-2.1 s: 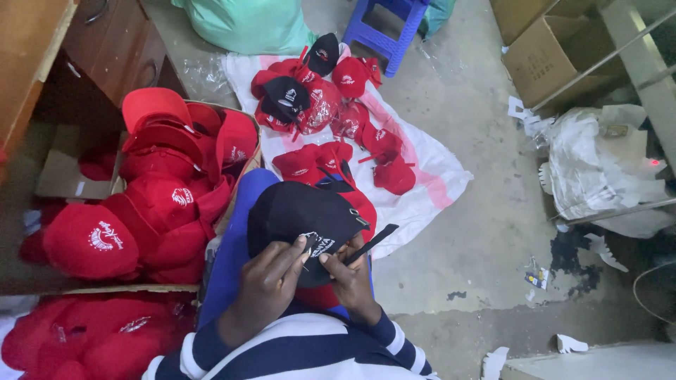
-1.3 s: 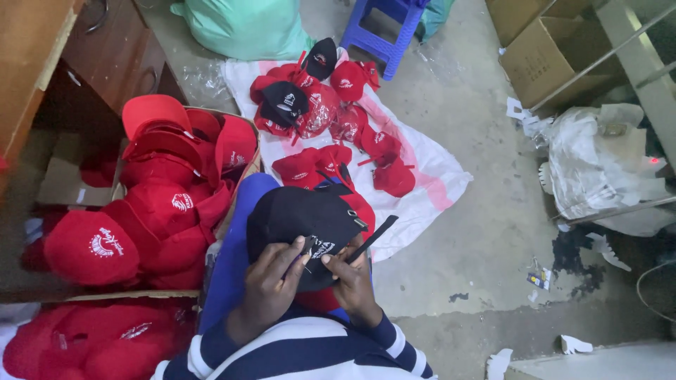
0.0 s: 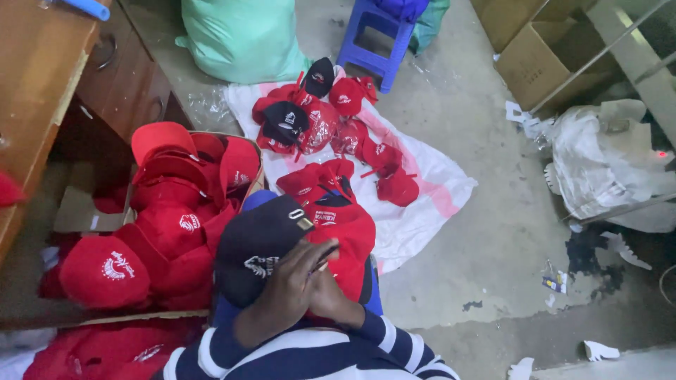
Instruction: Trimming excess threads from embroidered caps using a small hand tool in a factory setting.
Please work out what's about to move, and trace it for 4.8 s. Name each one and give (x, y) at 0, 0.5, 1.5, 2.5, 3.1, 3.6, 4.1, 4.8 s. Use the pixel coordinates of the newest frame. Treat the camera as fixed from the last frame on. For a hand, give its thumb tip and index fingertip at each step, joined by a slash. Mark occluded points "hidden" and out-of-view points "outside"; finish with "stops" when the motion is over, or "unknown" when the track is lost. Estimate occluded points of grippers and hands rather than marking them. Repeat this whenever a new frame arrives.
black cap with white embroidery: (259, 248) (221, 289) (328, 190) (314, 203) (313, 202) (307, 205) (313, 198) (316, 198)
small purple thread trimmer: hidden (309, 311) (291, 253) (294, 259) (296, 268) (292, 267) (298, 268) (306, 268)
left hand: (318, 270)/(329, 242) (326, 327)/(325, 332) (310, 242)/(315, 233) (312, 266)/(327, 239) (307, 248)/(322, 239) (298, 237)/(314, 248) (319, 260)/(326, 242) (329, 275)/(334, 259)
right hand: (298, 283)/(291, 260) (243, 255)/(232, 278) (343, 215)/(344, 215) (328, 242)/(318, 247) (338, 235)/(340, 227) (337, 235)/(337, 226) (354, 221)/(347, 213) (354, 219)/(352, 210)

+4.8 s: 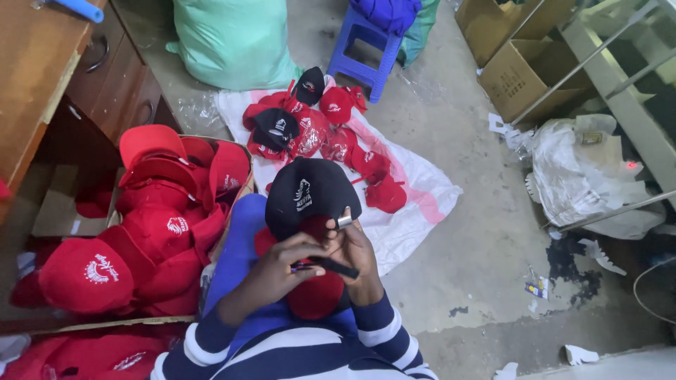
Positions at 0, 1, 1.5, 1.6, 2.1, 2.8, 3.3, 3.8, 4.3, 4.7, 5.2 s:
small purple thread trimmer: (300, 267) (279, 253) (277, 250) (281, 264) (287, 269) (290, 268) (297, 266) (289, 263) (281, 260) (283, 258) (282, 247)
left hand: (323, 275)/(328, 258) (299, 249)/(302, 254) (301, 251)/(303, 250) (305, 255)/(305, 253) (308, 258)/(306, 258) (315, 260)/(309, 261) (302, 273)/(316, 247) (305, 261)/(315, 251) (306, 257)/(292, 263) (303, 253)/(292, 262) (313, 244)/(303, 241)
right hand: (347, 220)/(346, 211) (331, 227)/(333, 224) (322, 240)/(327, 237) (321, 240)/(327, 236) (323, 242)/(326, 232) (318, 246)/(326, 243) (317, 247)/(315, 244) (318, 255)/(313, 240) (313, 262)/(314, 243) (310, 256)/(313, 237) (311, 251)/(318, 234)

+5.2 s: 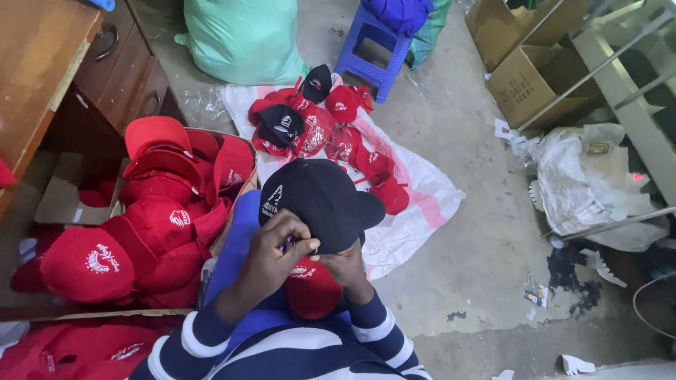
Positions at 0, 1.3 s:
small purple thread trimmer: (287, 244) (253, 216)
left hand: (318, 242)/(309, 239) (275, 216)/(271, 196)
right hand: (315, 249)/(323, 232) (306, 236)/(303, 215)

